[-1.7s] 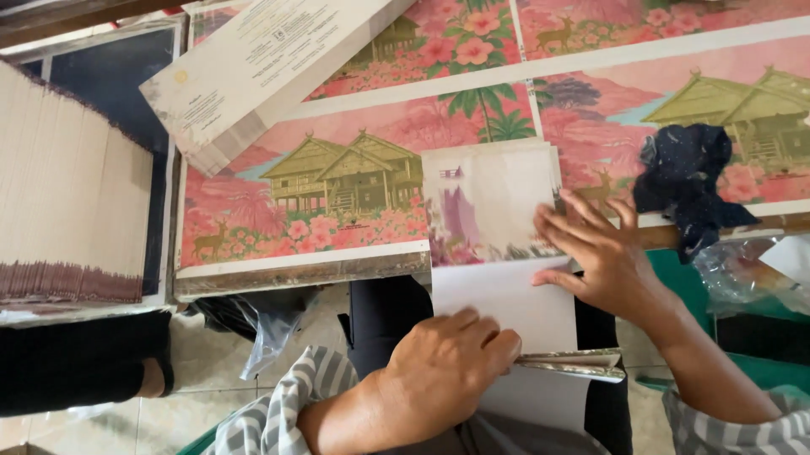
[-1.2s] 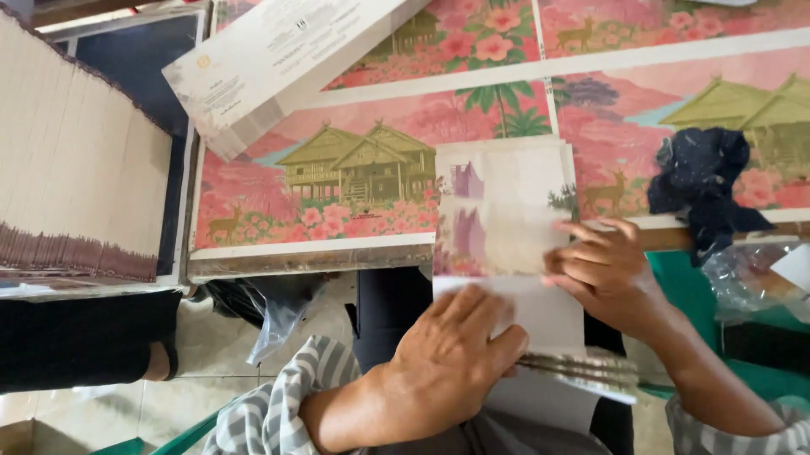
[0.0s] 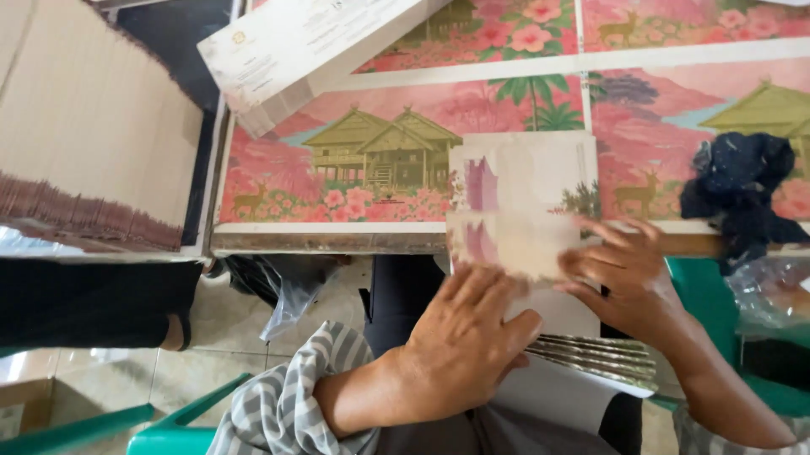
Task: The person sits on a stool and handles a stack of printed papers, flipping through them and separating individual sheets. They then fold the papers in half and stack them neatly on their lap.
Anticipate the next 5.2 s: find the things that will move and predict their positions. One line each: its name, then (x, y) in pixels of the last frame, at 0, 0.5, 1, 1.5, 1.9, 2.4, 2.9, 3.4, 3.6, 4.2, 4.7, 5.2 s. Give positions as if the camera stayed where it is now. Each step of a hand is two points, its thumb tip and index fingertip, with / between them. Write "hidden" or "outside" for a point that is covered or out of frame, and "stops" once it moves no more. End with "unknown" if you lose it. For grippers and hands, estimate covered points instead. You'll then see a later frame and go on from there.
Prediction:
dark blue and grey cloth: (742, 196) (731, 182) (719, 180) (719, 180) (719, 180) (719, 180) (719, 180) (719, 180) (719, 178) (740, 174) stops
bundle of folded printed cards: (585, 363) (586, 392) (578, 362) (574, 374) (586, 385) (549, 336) (571, 392) (591, 395) (599, 394) (579, 397) (572, 388) (574, 407)
stack of unfolded printed sheets: (524, 234) (524, 238) (523, 231) (519, 229) (516, 241) (523, 199) (523, 199) (523, 199) (523, 199) (532, 235) (556, 238) (551, 240)
left hand: (520, 358)/(524, 324) (515, 403)/(503, 356) (518, 361)/(517, 330) (501, 381)/(526, 339) (526, 337)/(531, 345) (545, 374)/(576, 346) (529, 384)/(541, 377) (523, 376)/(581, 341) (547, 428)/(520, 361) (515, 413)/(533, 357) (544, 415)/(528, 344) (558, 429)/(520, 377)
right hand: (558, 285)/(562, 272) (738, 192)/(761, 179) (555, 281)/(549, 226) (571, 290)/(563, 272) (553, 261)/(555, 240) (593, 254)/(573, 259) (594, 216)/(596, 228) (696, 196)/(704, 165) (745, 202)/(746, 184) (563, 253)/(559, 232) (560, 254)/(565, 254) (570, 240)/(578, 222)

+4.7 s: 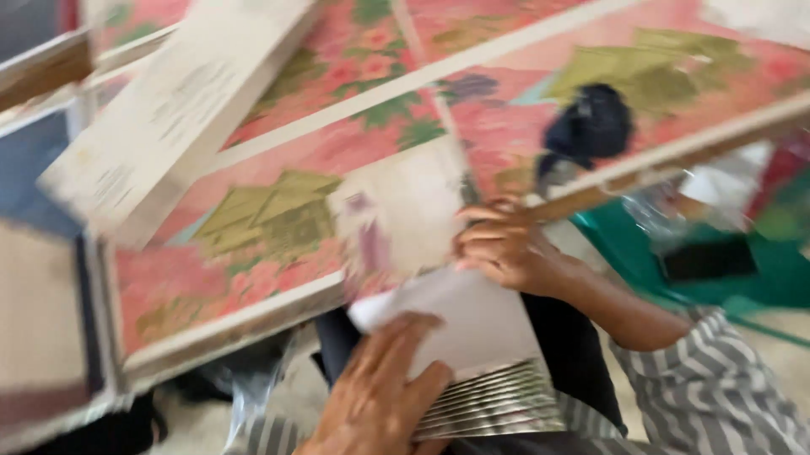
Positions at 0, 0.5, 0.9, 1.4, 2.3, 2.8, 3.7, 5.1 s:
bundle of folded printed cards: (483, 402) (496, 416) (489, 417) (467, 376) (483, 417) (495, 411) (492, 414) (493, 429)
stack of unfolded printed sheets: (430, 259) (428, 262) (396, 250) (396, 250) (396, 250) (396, 250) (413, 257) (418, 259)
left hand: (458, 447)/(441, 370) (477, 453)/(449, 402) outside/(456, 404) (488, 406)/(501, 371) (478, 419)/(482, 401) outside/(474, 346) outside/(468, 344) outside/(437, 407)
right hand: (454, 263)/(461, 260) (460, 245)/(458, 228) (593, 342)/(513, 321) (502, 253)/(479, 286) (466, 284)/(464, 288) (602, 130)/(603, 120) (458, 264)/(431, 191) (444, 258)/(426, 222)

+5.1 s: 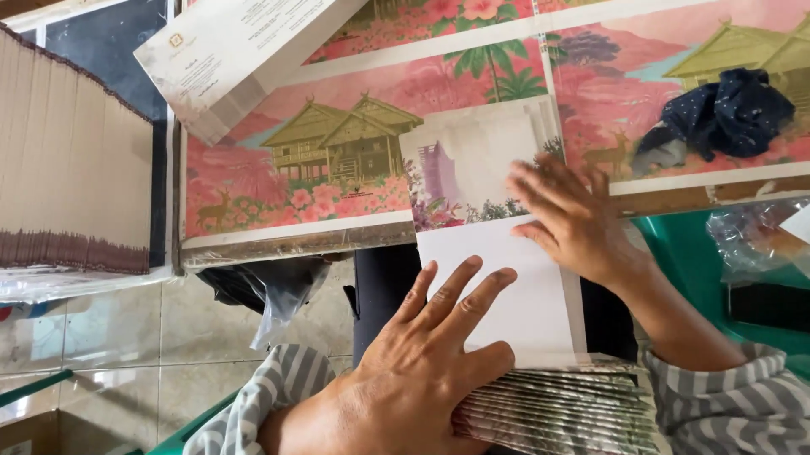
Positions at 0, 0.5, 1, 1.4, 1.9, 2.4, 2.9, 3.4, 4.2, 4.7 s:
dark blue and grey cloth: (719, 119) (719, 119) (719, 119) (719, 119) (719, 119) (719, 119) (719, 119) (719, 119) (758, 105) (693, 130)
bundle of folded printed cards: (551, 407) (551, 402) (547, 390) (544, 385) (536, 375) (537, 379) (538, 380) (539, 394) (552, 396) (520, 377)
stack of unfolded printed sheets: (494, 221) (486, 214) (487, 219) (486, 216) (477, 220) (478, 218) (484, 220) (486, 223) (497, 223) (490, 237)
left hand: (508, 452)/(493, 369) outside/(544, 340) (493, 437)/(516, 308) (495, 428)/(530, 310) (486, 419)/(506, 302) (491, 420)/(508, 296) (495, 419)/(508, 307) (487, 426)/(482, 345) (470, 415)/(495, 357) (468, 345)/(453, 354)
right hand: (515, 228)/(510, 185) (545, 240)/(527, 170) (515, 234)/(506, 171) (518, 231)/(505, 173) (501, 240)/(497, 174) (495, 236)/(495, 198) (505, 245)/(499, 175) (502, 252)/(501, 199) (727, 131)/outside (490, 274)/(492, 194)

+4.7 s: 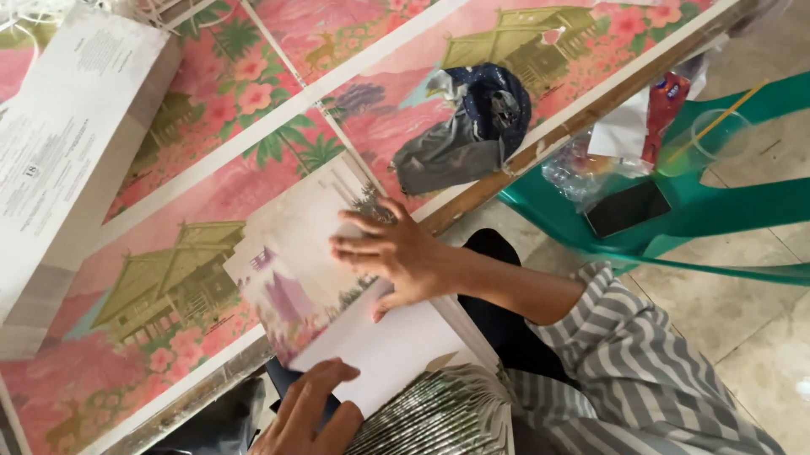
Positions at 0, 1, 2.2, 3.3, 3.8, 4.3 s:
bundle of folded printed cards: (424, 417) (416, 417) (394, 422) (421, 421) (422, 418) (415, 421)
stack of unfolded printed sheets: (348, 297) (339, 289) (312, 281) (300, 294) stops
left hand: (364, 418)/(355, 436) (354, 441)/(366, 364) outside/(333, 397) outside/(363, 379) outside/(371, 372) outside/(361, 370)
right hand: (375, 323)/(333, 257) (385, 318)/(327, 230) (359, 307)/(374, 295) (386, 276)/(346, 274) (377, 292)/(334, 249) (425, 199)/(411, 143)

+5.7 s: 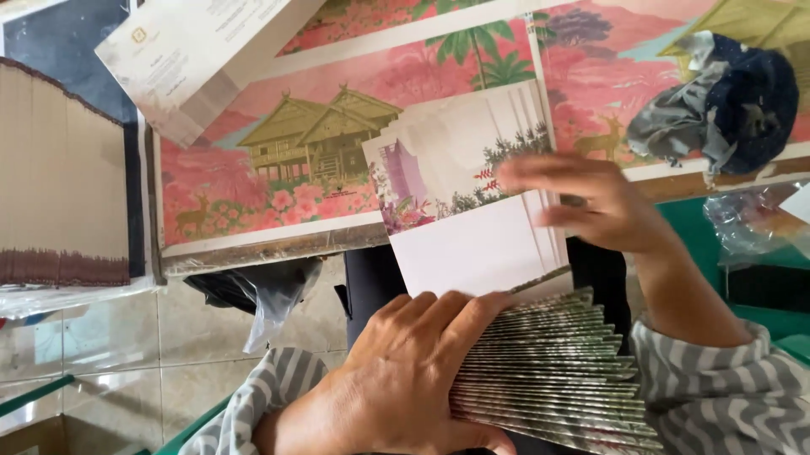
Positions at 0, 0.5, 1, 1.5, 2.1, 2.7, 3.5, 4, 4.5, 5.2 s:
dark blue and grey cloth: (719, 109) (719, 109) (719, 109) (719, 109) (719, 109) (719, 109) (719, 109) (719, 109) (706, 105) (722, 131)
bundle of folded printed cards: (542, 373) (539, 377) (536, 375) (538, 372) (532, 373) (534, 372) (527, 360) (528, 369) (553, 353) (536, 379)
left hand: (520, 454)/(513, 296) (513, 451)/(493, 319) (519, 453)/(502, 309) (515, 453)/(495, 301) (514, 451)/(489, 308) (510, 444)/(492, 302) (506, 439)/(478, 299) outside/(492, 275) (528, 430)/(510, 284) (502, 453)/(508, 304)
right hand: (533, 218)/(505, 182) (480, 245)/(491, 202) (498, 236)/(484, 152) (492, 247)/(486, 169) (497, 242)/(504, 238) (548, 226)/(514, 212) (522, 257)/(514, 251) (490, 233)/(501, 224) (753, 137)/(759, 122) (521, 265)/(504, 254)

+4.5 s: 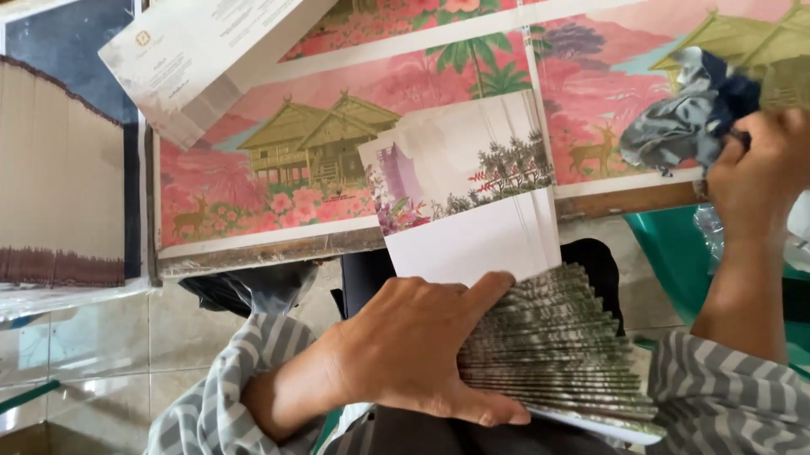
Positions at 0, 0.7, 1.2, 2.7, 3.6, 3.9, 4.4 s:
dark blue and grey cloth: (690, 116) (703, 139) stops
bundle of folded printed cards: (547, 351) (530, 376) (523, 371) (531, 376) (542, 377) (531, 374) (533, 382)
left hand: (522, 424)/(504, 285) (497, 448)/(503, 304) (500, 450)/(485, 290) outside/(490, 293) outside/(496, 308) (507, 451)/(502, 299) outside/(501, 313)
right hand: (735, 147)/(740, 133) (515, 268)/(499, 257) (561, 258)/(528, 255) (485, 231)/(492, 203) (483, 244)/(469, 164) (574, 236)/(530, 230) (505, 227)/(488, 173)

